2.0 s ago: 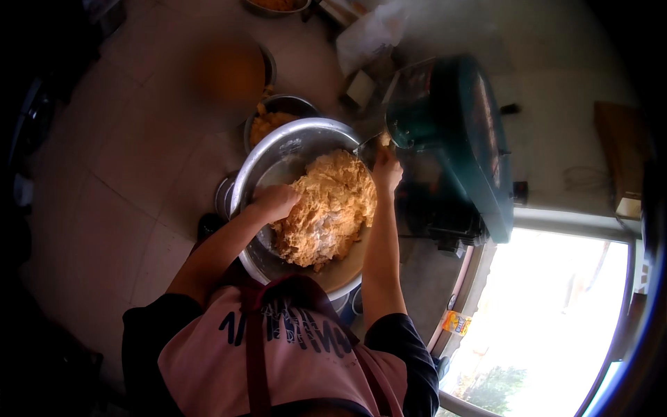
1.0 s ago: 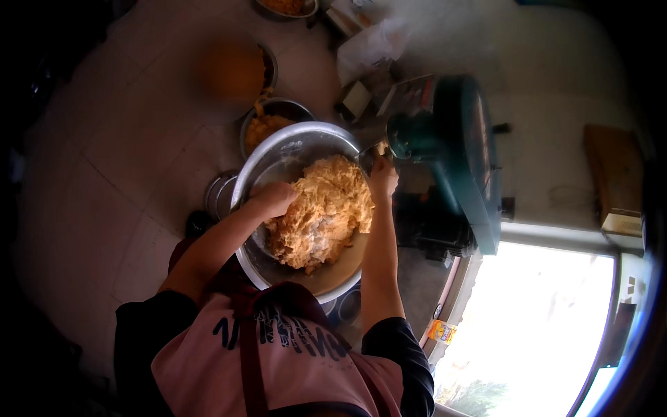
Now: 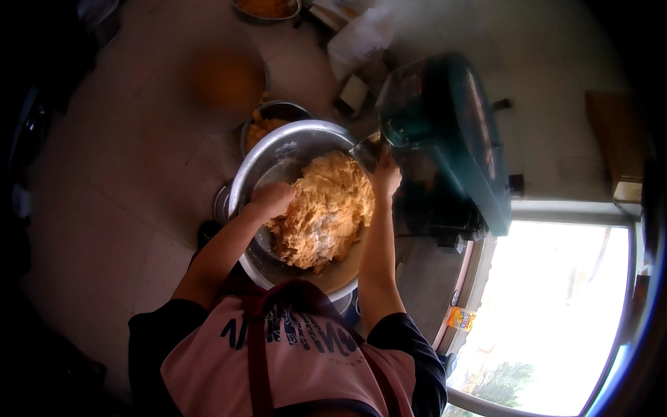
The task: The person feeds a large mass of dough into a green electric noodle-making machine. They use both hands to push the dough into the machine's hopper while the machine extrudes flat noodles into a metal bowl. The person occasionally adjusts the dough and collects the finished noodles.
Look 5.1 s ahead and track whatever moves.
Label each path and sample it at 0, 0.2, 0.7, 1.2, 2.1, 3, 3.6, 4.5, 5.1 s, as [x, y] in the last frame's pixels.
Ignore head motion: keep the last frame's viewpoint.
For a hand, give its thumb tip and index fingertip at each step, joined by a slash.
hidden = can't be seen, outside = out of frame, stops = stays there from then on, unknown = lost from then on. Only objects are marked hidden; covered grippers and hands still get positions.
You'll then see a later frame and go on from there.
wooden pusher stick: [385, 152] [379, 150] [394, 244] [358, 260] [352, 249] [337, 232] [355, 186] [369, 229] [379, 160]
large mass of orange dough: [321, 211] [322, 212] [334, 218] [319, 209] [320, 220] [317, 222] [320, 220] [334, 222] [338, 222]
small lump of orange dough: hidden hidden hidden hidden hidden [272, 217] [271, 210] [365, 150] [376, 145]
left hand: [284, 203]/[287, 202] [286, 200]/[286, 199] [314, 208]/[317, 191] [359, 213]/[379, 193] [292, 217]/[290, 216] [280, 212]/[282, 217] [284, 230]/[280, 210] [353, 163]/[363, 152] [348, 181]/[355, 169]
right hand: [379, 155]/[381, 153] [374, 149]/[376, 151] [378, 244]/[376, 246] [351, 259]/[353, 266] [345, 257]/[352, 259] [331, 233]/[342, 232] [354, 188]/[362, 181] [363, 230]/[363, 232] [377, 163]/[376, 164]

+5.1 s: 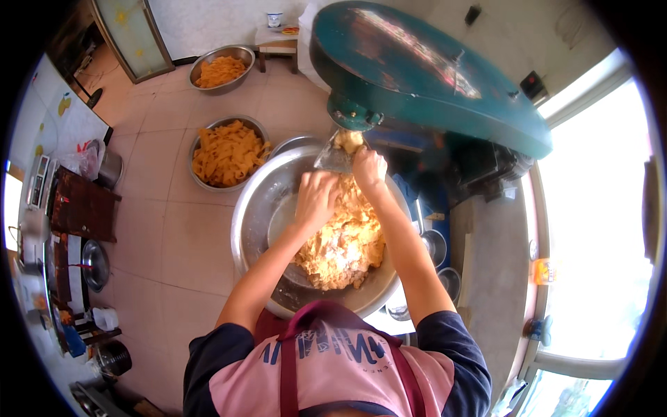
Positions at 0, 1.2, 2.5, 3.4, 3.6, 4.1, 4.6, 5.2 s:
large mass of orange dough: [342, 235] [329, 229] [329, 228] [331, 226] [340, 229] stops
small lump of orange dough: [349, 140] [359, 136] [348, 136] [348, 135] [361, 133] [351, 132] [344, 140] [352, 134]
left hand: [334, 190]/[335, 176] [296, 232]/[296, 232] [294, 240]/[296, 238] [294, 239]/[293, 241] [296, 239]/[297, 239] [293, 238]/[291, 240] stops
right hand: [359, 155]/[361, 157] [360, 149]/[364, 147] [346, 148]/[358, 149] [358, 150]/[362, 145] [362, 149]/[368, 151] [346, 152]/[351, 148] [350, 151]/[358, 155] [355, 148]/[359, 147]

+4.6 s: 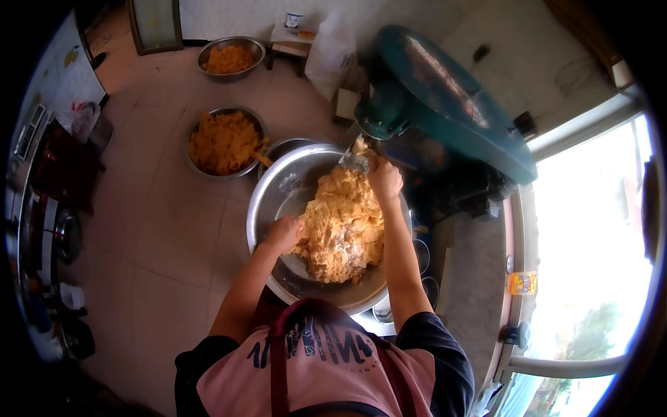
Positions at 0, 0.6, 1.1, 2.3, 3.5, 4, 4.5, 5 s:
wooden pusher stick: [372, 157] [371, 150] [368, 145] [374, 151] [398, 244] [393, 249] [398, 249] [402, 252]
left hand: [300, 227]/[299, 229] [300, 226]/[300, 227] [299, 226]/[298, 228] [299, 225]/[298, 226] [303, 209]/[289, 219] [321, 247]/[300, 239] [329, 252]/[310, 247] [342, 265]/[314, 259]
right hand: [371, 156]/[375, 161] [371, 154]/[374, 154] [369, 151]/[371, 153] [372, 162]/[377, 163] [394, 249]/[398, 255] [391, 253]/[396, 258] [394, 255]/[401, 257] [396, 257]/[405, 261]

